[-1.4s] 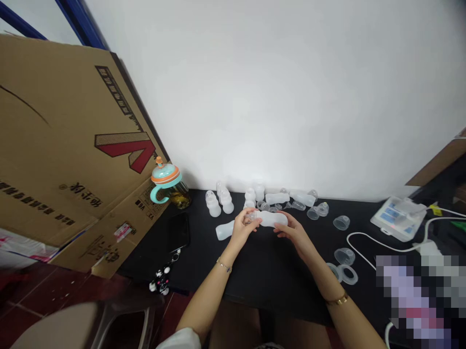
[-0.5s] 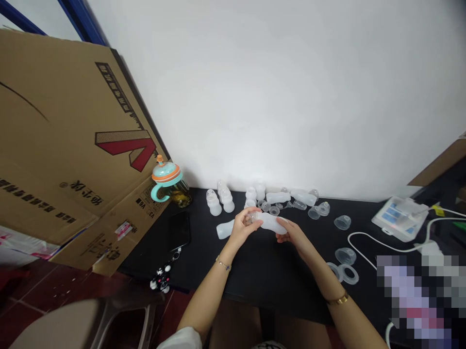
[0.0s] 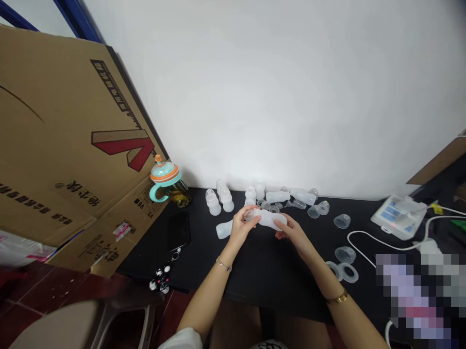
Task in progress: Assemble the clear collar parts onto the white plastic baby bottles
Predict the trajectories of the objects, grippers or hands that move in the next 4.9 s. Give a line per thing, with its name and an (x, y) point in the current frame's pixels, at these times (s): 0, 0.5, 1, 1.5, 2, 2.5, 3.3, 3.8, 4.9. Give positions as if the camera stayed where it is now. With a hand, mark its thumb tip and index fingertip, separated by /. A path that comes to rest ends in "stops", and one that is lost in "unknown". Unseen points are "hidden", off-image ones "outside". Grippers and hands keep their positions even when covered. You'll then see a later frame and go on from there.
left hand: (261, 216)/(258, 208) (257, 211)/(254, 208) (256, 212)/(254, 209) (258, 215)/(256, 210) (263, 222)/(259, 213) (263, 220)/(262, 214) (255, 209)/(257, 212) stops
right hand: (274, 220)/(272, 216) (271, 227)/(276, 213) (271, 228)/(275, 215) (271, 227)/(273, 216) (276, 218)/(272, 225) (276, 216)/(272, 228) (268, 233)/(269, 218) (277, 228)/(266, 219) (275, 227)/(271, 213)

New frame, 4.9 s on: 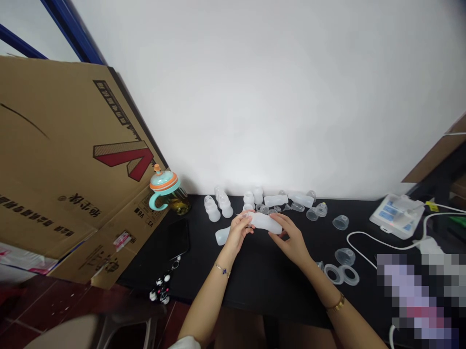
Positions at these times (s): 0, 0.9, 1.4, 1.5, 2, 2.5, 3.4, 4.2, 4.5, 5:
white plastic baby bottle: (265, 223) (267, 223) (266, 220) (266, 220) (268, 223) (270, 225) (266, 220) (267, 222) (266, 227) (263, 234)
left hand: (252, 216)/(253, 212) (257, 220)/(256, 213) (254, 216)/(253, 211) (254, 216)/(253, 211) (257, 220)/(257, 212) (260, 223)/(260, 214) (254, 216)/(253, 210) (255, 215)/(253, 215) (254, 216)/(252, 220) (256, 219)/(250, 224)
right hand: (273, 231)/(269, 217) (274, 219)/(270, 220) (275, 226)/(275, 213) (275, 225)/(275, 213) (277, 219)/(274, 220) (280, 214)/(275, 225) (276, 222)/(275, 216) (270, 228)/(271, 218) (265, 237)/(270, 222) (260, 245)/(263, 234)

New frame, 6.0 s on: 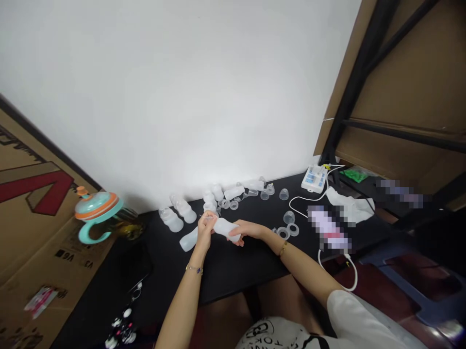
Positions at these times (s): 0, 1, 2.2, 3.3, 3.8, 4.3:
white plastic baby bottle: (226, 229) (224, 227) (229, 232) (227, 214) stops
clear collar with nipple: (211, 221) (210, 220) (213, 224) (229, 203) (236, 203) (234, 203)
clear dome bottle cap: (289, 217) (289, 217) (289, 217) hidden (287, 218) (255, 204)
left hand: (217, 216)/(214, 221) (218, 215)/(211, 222) (221, 222)/(214, 223) (234, 215)/(228, 209) stops
right hand: (228, 236)/(230, 239) (224, 241)/(228, 232) (230, 243)/(230, 236) (268, 199)/(271, 195) (288, 212)/(283, 202) (254, 207)/(251, 199)

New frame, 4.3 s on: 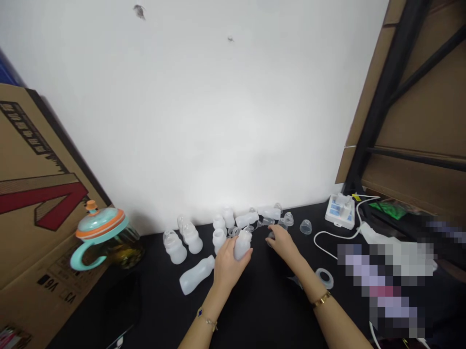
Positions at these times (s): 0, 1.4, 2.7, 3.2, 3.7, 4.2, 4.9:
white plastic baby bottle: (242, 245) (246, 248) (244, 248) (245, 249) (244, 249) (246, 243) (172, 236)
clear collar with nipple: (248, 232) (256, 235) (253, 235) (252, 236) (250, 236) (257, 230) hidden
clear dome bottle cap: (272, 236) (262, 227) (256, 230) (254, 232) (252, 232) (260, 228) (165, 224)
left hand: (248, 248)/(241, 237) (251, 252)/(245, 238) (250, 251)/(242, 236) (250, 251)/(243, 240) (248, 251)/(241, 239) (252, 252)/(239, 233) (181, 235)/(165, 235)
right hand: (269, 239)/(266, 229) (261, 226)/(262, 220) (256, 234)/(254, 223) (255, 235)/(252, 223) (253, 236)/(250, 223) (260, 237)/(263, 217) (261, 236)/(266, 216)

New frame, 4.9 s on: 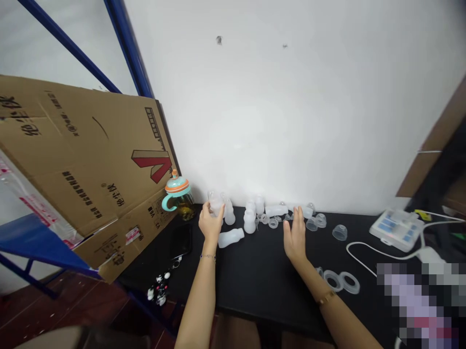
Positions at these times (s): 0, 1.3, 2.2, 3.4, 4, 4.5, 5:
white plastic baby bottle: (216, 206) (216, 225) stops
clear dome bottle cap: (213, 195) (213, 210) stops
clear collar ring: (273, 223) hidden hidden hidden (270, 230) (271, 234) (268, 237)
left hand: (222, 205)/(211, 202) (262, 235)/(252, 212) (283, 245)/(283, 218) (272, 234)/(268, 237) (270, 234)/(268, 229) (274, 236)/(267, 223) (272, 237)/(266, 230)
right hand: (286, 222)/(294, 207) (259, 233)/(258, 216) (283, 215)/(286, 207) (270, 220)/(272, 218) (272, 222)/(270, 224) (275, 227)/(273, 229) (274, 228)/(272, 229)

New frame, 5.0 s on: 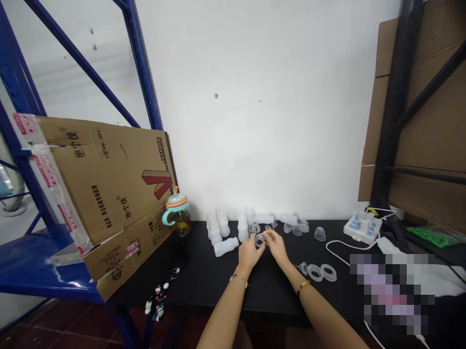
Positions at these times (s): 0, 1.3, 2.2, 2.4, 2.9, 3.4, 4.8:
left hand: (264, 243)/(258, 238) (259, 244)/(254, 235) (260, 242)/(256, 236) (260, 242)/(255, 236) (260, 239)/(255, 235) (254, 232)/(255, 237) unknown
right hand: (264, 232)/(263, 235) (263, 239)/(264, 234) (263, 240)/(265, 237) (261, 244)/(263, 238) (261, 245)/(263, 238) (266, 233)/(266, 237) (269, 230)/(266, 236)

